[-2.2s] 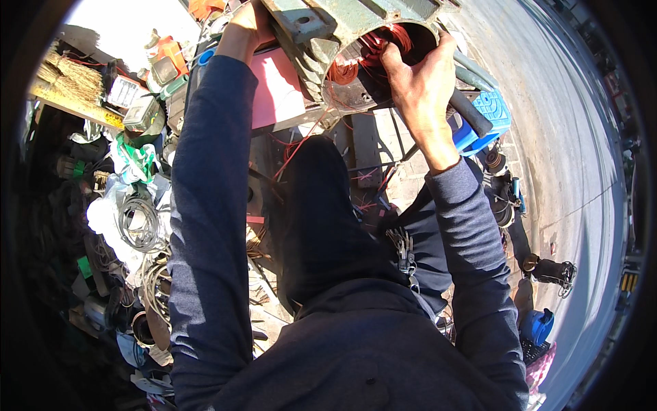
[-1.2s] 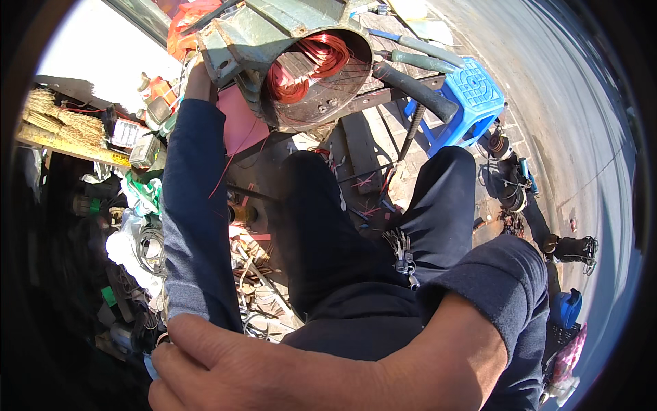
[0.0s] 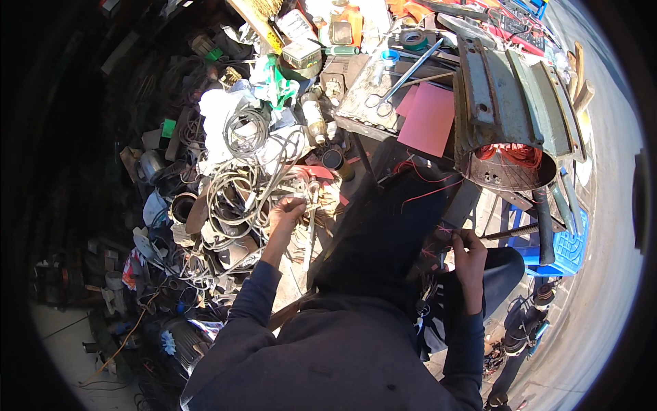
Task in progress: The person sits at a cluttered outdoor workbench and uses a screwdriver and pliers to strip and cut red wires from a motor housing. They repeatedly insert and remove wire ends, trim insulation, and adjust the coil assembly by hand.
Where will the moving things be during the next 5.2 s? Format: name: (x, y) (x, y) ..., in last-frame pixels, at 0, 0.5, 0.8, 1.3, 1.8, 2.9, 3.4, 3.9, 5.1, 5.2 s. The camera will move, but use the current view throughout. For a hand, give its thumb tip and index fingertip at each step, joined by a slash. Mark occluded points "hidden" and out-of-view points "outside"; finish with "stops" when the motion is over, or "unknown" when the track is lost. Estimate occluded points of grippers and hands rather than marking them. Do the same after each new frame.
bundle of red wire coils with white ties: hidden (416, 181) (416, 181) (416, 181) (416, 181) (416, 181) (428, 180) (435, 219) (430, 315) (430, 314)
left hand: (306, 205)/(304, 201) (308, 241)/(309, 243) (340, 193)/(340, 192) (415, 194)/(412, 192) (422, 196)/(418, 193) (393, 148)/(393, 149) (408, 161)/(416, 166) (416, 213)/(427, 218) (436, 305)/(447, 303) (435, 303)/(446, 302)
right hand: (456, 237)/(453, 233) (437, 234)/(440, 232) (441, 235)/(444, 234) (443, 231)/(446, 230) (450, 248)/(454, 249) (432, 234)/(438, 237) (441, 228)/(436, 232) (461, 249)/(454, 244) (448, 312)/(451, 311) (448, 308)/(450, 308)

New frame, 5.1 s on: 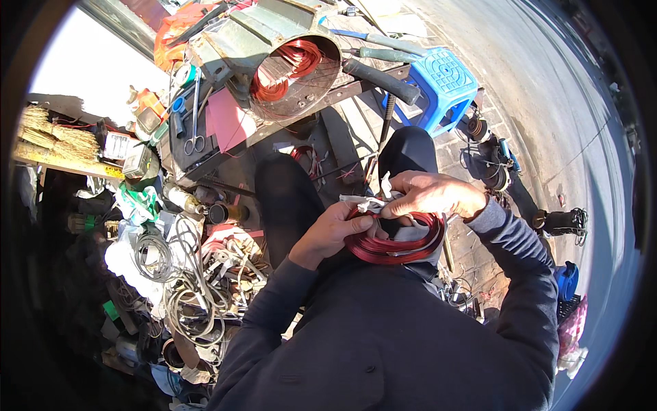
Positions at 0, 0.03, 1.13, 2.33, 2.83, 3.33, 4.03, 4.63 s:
bundle of red wire coils with white ties: (395, 235) (395, 235) (397, 239) (390, 243) (395, 253) (389, 246) (407, 252) (408, 250)
left hand: (373, 224)/(385, 213) (373, 223)/(385, 214) (380, 213)/(385, 220) (377, 223)/(374, 233) (374, 225)/(372, 234) (373, 230)/(363, 235) (396, 224)/(397, 230) (390, 225)/(385, 232)
right hand: (391, 217)/(397, 214) (389, 216)/(395, 214) (401, 211)/(394, 202) (415, 236)/(412, 232) (394, 247)/(399, 236) (411, 244)/(413, 241) (418, 251)/(412, 247) (425, 246)/(422, 246)

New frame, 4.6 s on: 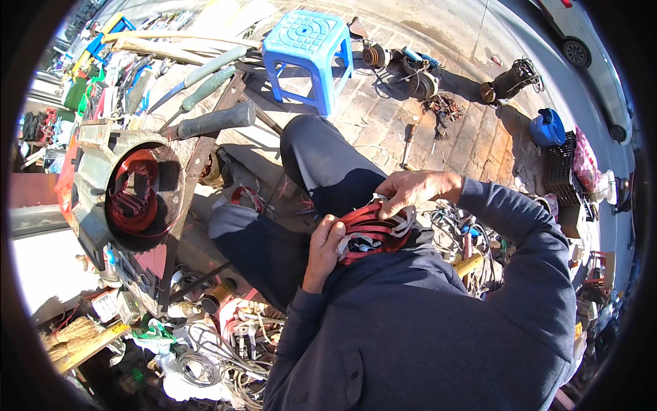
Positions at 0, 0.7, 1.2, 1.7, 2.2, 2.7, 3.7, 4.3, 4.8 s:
bundle of red wire coils with white ties: (373, 230) (372, 231) (369, 228) (369, 235) (368, 237) (354, 215) (338, 228) (348, 223) (326, 224)
blue tool with long grey handle: (195, 76) (195, 76) (195, 76) (195, 76) (195, 76) (195, 76) (186, 89) (183, 105) (180, 105)
left hand: (339, 223)/(340, 230) (339, 223)/(342, 231) (332, 223)/(342, 221) (334, 227)/(341, 231) (333, 232)/(340, 235) (321, 195)/(322, 206) (309, 227)/(314, 230) (318, 220)/(324, 224) (285, 221)/(295, 227)
right hand: (383, 221)/(382, 219) (385, 216)/(377, 211) (395, 190)/(396, 188) (361, 224)/(359, 202) (378, 241)/(377, 238) (372, 222)/(375, 213) (226, 131)/(201, 101) (202, 119)/(186, 106) (192, 110)/(186, 97)

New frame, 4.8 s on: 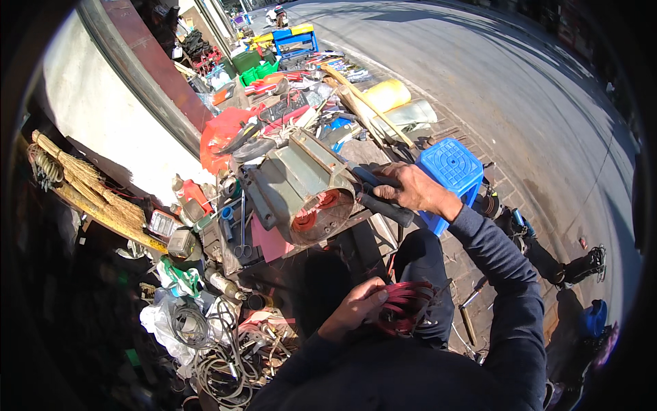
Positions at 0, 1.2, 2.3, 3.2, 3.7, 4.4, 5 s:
bundle of red wire coils with white ties: (407, 306) (391, 180) hidden (345, 160) (363, 160) (363, 167) (363, 167)
single red wire coil with white tie: hidden hidden (374, 126) (386, 120) (440, 98) (433, 191) (415, 199)
left hand: (387, 290)/(387, 297) (386, 125)/(382, 120) (378, 143)/(375, 138) (388, 149)/(390, 145) (399, 200)/(394, 182) (409, 212)/(401, 208) (398, 222)/(401, 229)
right hand: (380, 191)/(377, 176) (391, 158)/(387, 158) (381, 170)/(391, 170) (397, 126)/(390, 130) (472, 102)/(458, 103) (451, 210)/(442, 215) (424, 222)/(424, 227)

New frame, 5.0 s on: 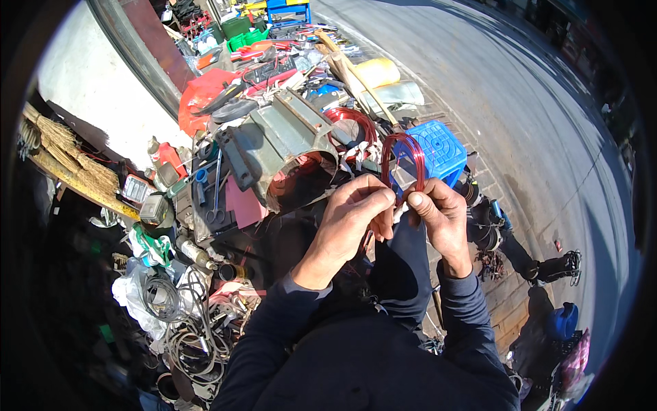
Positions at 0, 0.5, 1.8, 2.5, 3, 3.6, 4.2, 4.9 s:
single red wire coil with white tie: (403, 171) (413, 172) (333, 240) (295, 259) (309, 267) (316, 213) (314, 205) (313, 197)
left hand: (385, 192)/(387, 200) (345, 246)/(340, 253) (302, 241)/(329, 248) (250, 264)/(273, 277) (265, 261)/(286, 270) (292, 199)/(304, 203) (296, 207)/(310, 208) (295, 197)/(312, 194)
right hand: (411, 195)/(410, 201) (432, 185)/(422, 189) (351, 255)/(348, 220) (346, 227)/(358, 207) (354, 224)/(351, 198) (319, 236)/(333, 191) (319, 225)/(329, 183) (315, 183)/(324, 182)

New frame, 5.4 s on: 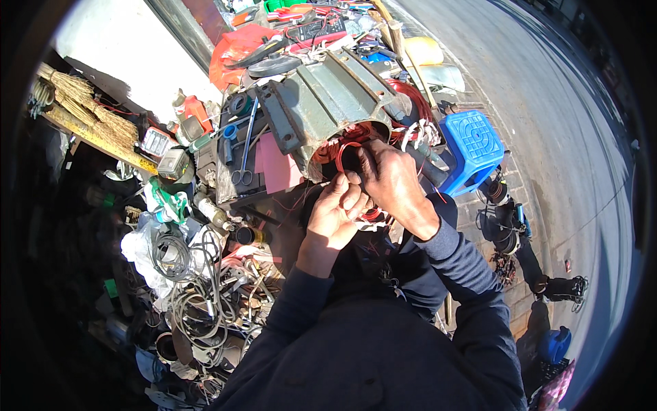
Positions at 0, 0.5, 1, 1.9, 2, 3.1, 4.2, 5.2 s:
single red wire coil with white tie: (357, 177) (356, 171) (348, 174) (350, 173) (350, 173) (350, 175) (339, 208) (345, 207)
green-handled screwdriver: (423, 149) (423, 149) (423, 149) (429, 149) (429, 150) (479, 187) (394, 196) (391, 200)
left hand: (337, 174)/(354, 181) (336, 165)/(346, 178) (331, 167)/(338, 176) (332, 168)/(340, 176) (332, 168)/(340, 176) (331, 167)/(339, 176) (318, 206)/(332, 221) (324, 204)/(337, 219)
right hand: (361, 154)/(369, 155) (381, 165)/(383, 156) (453, 161)/(452, 158) (443, 150)/(434, 146) (446, 151)/(435, 148) (514, 197)/(504, 190) (395, 216)/(400, 201) (391, 220)/(396, 207)

